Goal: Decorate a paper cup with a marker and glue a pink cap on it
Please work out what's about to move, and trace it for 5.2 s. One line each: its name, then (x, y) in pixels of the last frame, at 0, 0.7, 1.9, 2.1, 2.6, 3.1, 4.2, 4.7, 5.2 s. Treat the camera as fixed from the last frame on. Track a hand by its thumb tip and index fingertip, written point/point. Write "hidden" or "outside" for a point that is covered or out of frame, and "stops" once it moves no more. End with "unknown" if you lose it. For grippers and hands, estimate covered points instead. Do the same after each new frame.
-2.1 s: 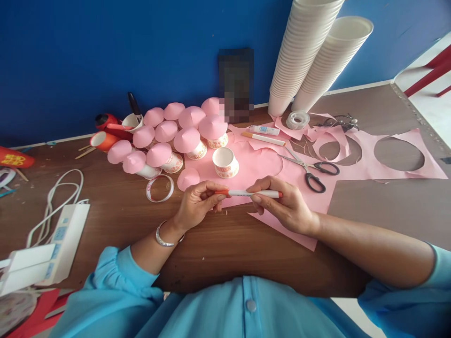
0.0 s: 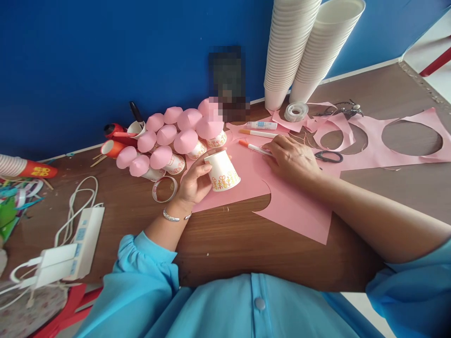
white paper cup with orange print: (223, 171) (231, 185) (238, 178) (237, 178) (237, 178) (237, 178) (232, 171) (232, 168) (234, 171)
left hand: (212, 164)/(227, 151) (227, 176)/(232, 160) (226, 169)/(227, 161) (225, 169)/(225, 160) (215, 163)/(212, 152) (222, 167)/(220, 149) (241, 187)/(235, 156) (241, 191)/(228, 157) (241, 188)/(238, 171)
right hand: (268, 153)/(264, 152) (271, 153)/(268, 153) (273, 151)/(270, 153) (273, 153)/(272, 154) (268, 151)/(264, 150) (266, 152)/(261, 149) (268, 152)/(265, 149) (256, 169)/(252, 166) (243, 188)/(240, 157)

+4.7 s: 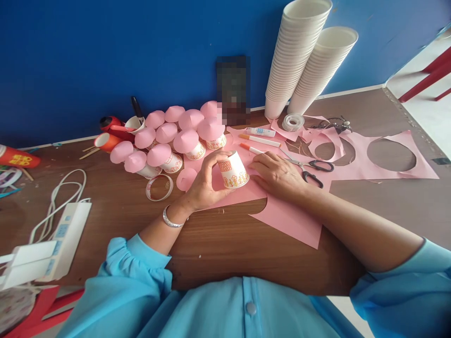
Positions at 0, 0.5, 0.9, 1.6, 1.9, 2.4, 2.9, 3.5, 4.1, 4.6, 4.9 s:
white paper cup with orange print: (233, 170) (234, 173) (238, 175) (228, 168) (228, 168) (229, 167) (229, 167) (229, 167) (230, 168) (222, 167) (217, 166)
white and blue glue tube: (262, 131) (262, 131) (262, 131) (262, 131) (258, 129) (264, 125) (228, 171) (249, 131) (242, 138) stops
left hand: (238, 193)/(229, 159) (238, 190)/(238, 174) (242, 190)/(237, 159) (232, 178)/(224, 153) (231, 178)/(226, 153) (223, 174)/(220, 149) (233, 192)/(228, 183) (213, 166)/(220, 163) (222, 184)/(225, 153) unknown
right hand: (253, 173)/(250, 170) (240, 191)/(239, 161) (240, 186)/(237, 165) (268, 133)/(266, 134) (264, 130)/(263, 131) (257, 131)/(254, 129) (232, 184)/(227, 177) (258, 131)/(257, 134) (252, 138)/(251, 138) (253, 137)/(249, 140) (254, 136)/(249, 141)

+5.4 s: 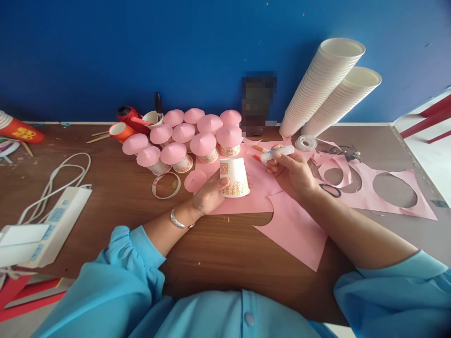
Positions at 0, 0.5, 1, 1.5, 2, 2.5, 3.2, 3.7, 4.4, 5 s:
white paper cup with orange print: (234, 177) (235, 185) (239, 182) (237, 176) (237, 176) (237, 176) (237, 176) (237, 176) (234, 178) (242, 185)
white and blue glue tube: (277, 153) (281, 165) (264, 172) (255, 193) (246, 190) (248, 191) (247, 188) (246, 190) (271, 169) (272, 172)
left hand: (230, 179)/(245, 168) (236, 186)/(242, 176) (251, 197)/(243, 165) (251, 199)/(246, 194) (246, 194)/(244, 189) (247, 196)/(244, 191) (246, 195)/(245, 189) (248, 196)/(245, 190) (248, 194)/(232, 155) (245, 193)/(243, 176)
right hand: (274, 153)/(276, 154) (283, 160)/(278, 167) (271, 171)/(267, 171) (262, 202)/(255, 188) (264, 186)/(250, 189) (266, 186)/(248, 187) (265, 189)/(252, 179) (264, 183)/(246, 187) (287, 158)/(283, 171) (283, 165)/(273, 169)

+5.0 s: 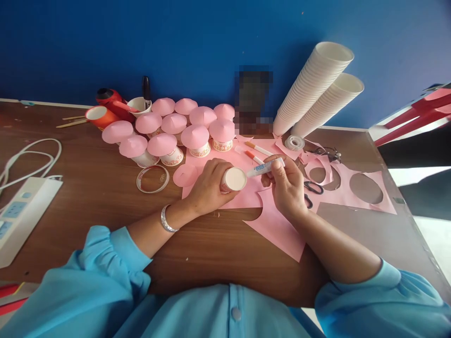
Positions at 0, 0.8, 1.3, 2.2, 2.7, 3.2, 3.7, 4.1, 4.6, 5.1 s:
white paper cup with orange print: (233, 180) (235, 185) (236, 185) (238, 189) (238, 189) (239, 189) (239, 189) (240, 191) (236, 183) (234, 178)
left hand: (236, 189)/(235, 172) (230, 192)/(233, 177) (230, 193)/(234, 178) (230, 196)/(236, 180) (231, 196)/(238, 180) (233, 198)/(237, 183) (235, 197)/(237, 182) (238, 199)/(239, 185) (239, 193)/(235, 174) (241, 191)/(233, 169)
right hand: (275, 161)/(265, 166) (254, 173)/(259, 171) (256, 174)/(260, 172) (254, 171)/(259, 171) (256, 170)/(261, 170) (254, 177)/(258, 174) (256, 175)/(259, 173) (254, 174)/(258, 173) (253, 174)/(259, 173) (254, 170)/(260, 171)

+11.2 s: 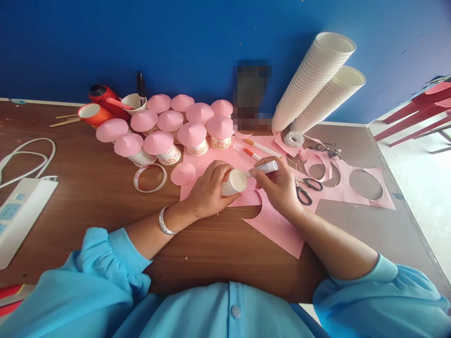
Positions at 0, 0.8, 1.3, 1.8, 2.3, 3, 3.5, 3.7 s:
white paper cup with orange print: (235, 182) (233, 179) (233, 179) (234, 181) (229, 178) (229, 174) (230, 174) (232, 176)
white and blue glue tube: (264, 168) (266, 171) (262, 169) (262, 167) (268, 172) (259, 182) (255, 188) (255, 190)
left hand: (238, 193)/(235, 172) (236, 189)/(232, 170) (238, 189)/(233, 169) (237, 190)/(234, 170) (232, 183)/(230, 163) (228, 179)/(227, 165) (225, 181)/(227, 166) (226, 183)/(229, 168)
right hand: (251, 169)/(258, 170) (252, 171)/(258, 171) (249, 168)/(256, 170) (249, 168)/(256, 169) (257, 172)/(261, 170) (246, 182)/(251, 181) (240, 189)/(247, 186) (238, 191)/(246, 187)

